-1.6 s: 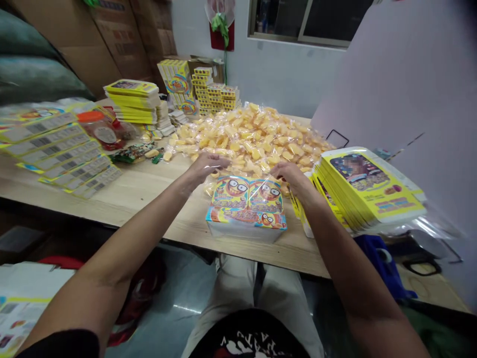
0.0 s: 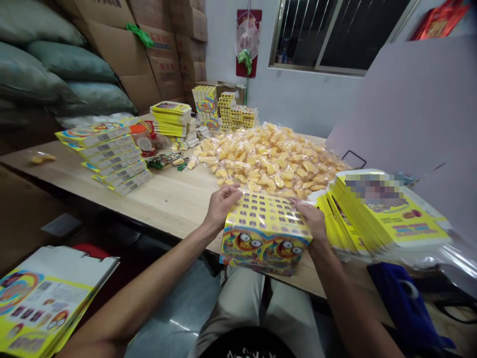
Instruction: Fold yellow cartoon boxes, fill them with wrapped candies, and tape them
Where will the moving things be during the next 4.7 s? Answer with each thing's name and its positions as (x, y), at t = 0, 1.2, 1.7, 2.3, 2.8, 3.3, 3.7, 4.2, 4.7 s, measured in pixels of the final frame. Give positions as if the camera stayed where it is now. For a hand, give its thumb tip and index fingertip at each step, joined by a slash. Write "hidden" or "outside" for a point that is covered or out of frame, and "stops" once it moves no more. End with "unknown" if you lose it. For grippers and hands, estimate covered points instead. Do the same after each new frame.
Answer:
bundle of yellow cartoon boxes: (266, 233) (265, 235) (266, 235) (270, 235) (270, 231) (271, 230) (272, 227) (259, 225) (267, 218)
clear plastic wrap: (266, 214) (265, 219) (265, 218) (269, 220) (270, 231) (271, 234) (271, 235) (247, 232) (236, 243)
left hand: (242, 195)/(240, 199) (245, 188)/(238, 192) (242, 194)/(235, 194) (237, 208)/(236, 212) (237, 213)/(237, 215) (253, 277)/(250, 220) (242, 221)/(245, 222) (239, 214)/(239, 216) (229, 223)/(234, 240)

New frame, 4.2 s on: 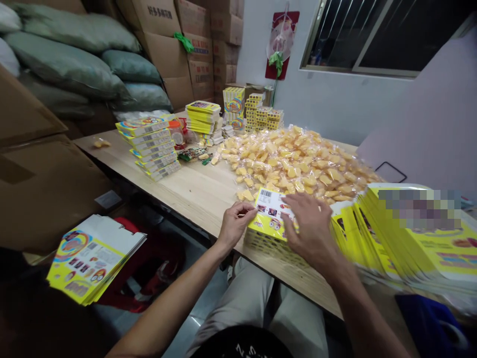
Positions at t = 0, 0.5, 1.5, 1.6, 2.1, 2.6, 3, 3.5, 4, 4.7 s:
bundle of yellow cartoon boxes: (277, 224) (288, 218) (289, 223) stops
clear plastic wrap: (265, 229) (253, 236) hidden hidden (260, 241) hidden hidden hidden (255, 243) (255, 249)
left hand: (258, 210)/(258, 213) (249, 217)/(252, 234) (253, 230)/(258, 231) (254, 232)/(260, 233) (255, 231)/(259, 239) (253, 233)/(257, 238) (251, 240)/(256, 240) (249, 238)/(255, 243) (252, 246)/(255, 242) (258, 246)/(267, 255)
right hand: (291, 216)/(288, 201) (268, 219)/(264, 226) (259, 228)/(256, 231) (260, 230)/(255, 232) (267, 225)/(266, 230) (259, 232)/(257, 239) (260, 240)/(253, 244) (259, 240)/(252, 236) (260, 247)/(255, 237) (268, 258)/(263, 254)

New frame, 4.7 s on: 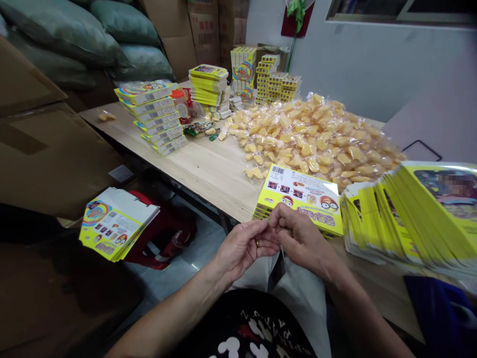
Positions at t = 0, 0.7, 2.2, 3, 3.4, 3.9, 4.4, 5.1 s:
left hand: (267, 222)/(276, 230) (253, 216)/(261, 227) (260, 230)/(260, 229) (266, 233)/(264, 236) (265, 231)/(265, 236) (263, 227)/(263, 227) (263, 228)/(263, 229) (263, 232)/(263, 233)
right hand: (277, 234)/(273, 229) (275, 242)/(267, 227) (270, 232)/(263, 233) (274, 236)/(262, 242) (270, 228)/(269, 232) (272, 228)/(270, 235) (272, 230)/(265, 236) (270, 232)/(265, 236)

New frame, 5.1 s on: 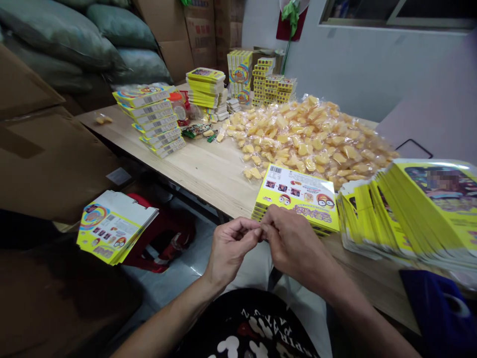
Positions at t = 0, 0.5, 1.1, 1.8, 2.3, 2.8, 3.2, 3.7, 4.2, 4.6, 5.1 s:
clear plastic wrap: hidden hidden (270, 231) (283, 238) (283, 238) (350, 296) (350, 282) (344, 277) (330, 271) (327, 269) (322, 266)
left hand: (262, 229)/(263, 230) (261, 228)/(261, 230) (256, 225)/(258, 230) (229, 220)/(228, 212) (270, 250)/(270, 246) (347, 315)/(370, 293) (350, 275)/(355, 278) (348, 287)/(352, 290) (328, 288)/(347, 275) (321, 281)/(340, 279) (312, 273)/(323, 276)
right hand: (269, 229)/(264, 233) (270, 229)/(266, 236) (271, 215)/(273, 221) (330, 263)/(326, 270) (302, 277)/(298, 271) (342, 301)/(344, 302) (356, 286)/(356, 295) (349, 286)/(341, 295) (340, 277)/(331, 285) (338, 283)/(330, 284) (332, 291)/(323, 299)

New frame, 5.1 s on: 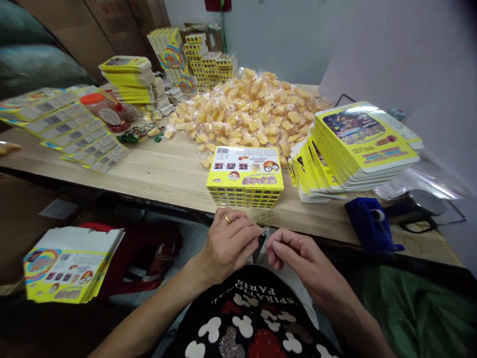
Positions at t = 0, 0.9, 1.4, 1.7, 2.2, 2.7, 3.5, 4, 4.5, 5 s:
clear plastic wrap: (262, 225) (261, 223) (261, 221) (263, 220) (260, 225) (261, 223) (260, 222) (259, 221) (261, 221) (250, 222)
left hand: (256, 234)/(263, 233) (255, 239)/(265, 234) (259, 239)/(262, 239) (259, 235)/(257, 243) (256, 222)/(257, 227) (258, 230)/(262, 230) (256, 223)/(257, 232) (260, 231)/(256, 236) (255, 224)/(255, 233) (214, 240)/(209, 276)
right hand: (269, 242)/(268, 251) (262, 233)/(266, 242) (261, 239)/(258, 244) (262, 238)/(258, 242) (261, 232)/(265, 239) (262, 230)/(263, 238) (262, 232)/(263, 239) (263, 236)/(260, 242) (261, 234)/(263, 241) (286, 212)/(288, 215)

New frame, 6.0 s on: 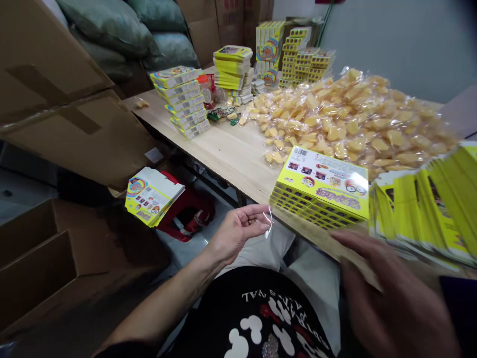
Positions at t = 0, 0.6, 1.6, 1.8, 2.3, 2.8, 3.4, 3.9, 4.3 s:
clear plastic wrap: (271, 221) (265, 223) (271, 218) (272, 219) (291, 222) (325, 224) (310, 215) (323, 195) (319, 187)
left hand: (273, 227)/(273, 210) (261, 219)/(261, 221) (269, 230)/(273, 235) (271, 230)/(274, 235) (265, 218)/(267, 220) (287, 215)/(287, 210) (287, 195)/(290, 194) (288, 177)/(290, 179) (293, 157)/(288, 167)
right hand: (327, 256)/(319, 222) (265, 211)/(267, 215) (281, 230)/(274, 234) (281, 226)/(276, 231) (372, 240)/(364, 249) (406, 352)/(407, 321) (333, 237)/(336, 229) (369, 211)/(367, 214) (363, 194)/(363, 204)

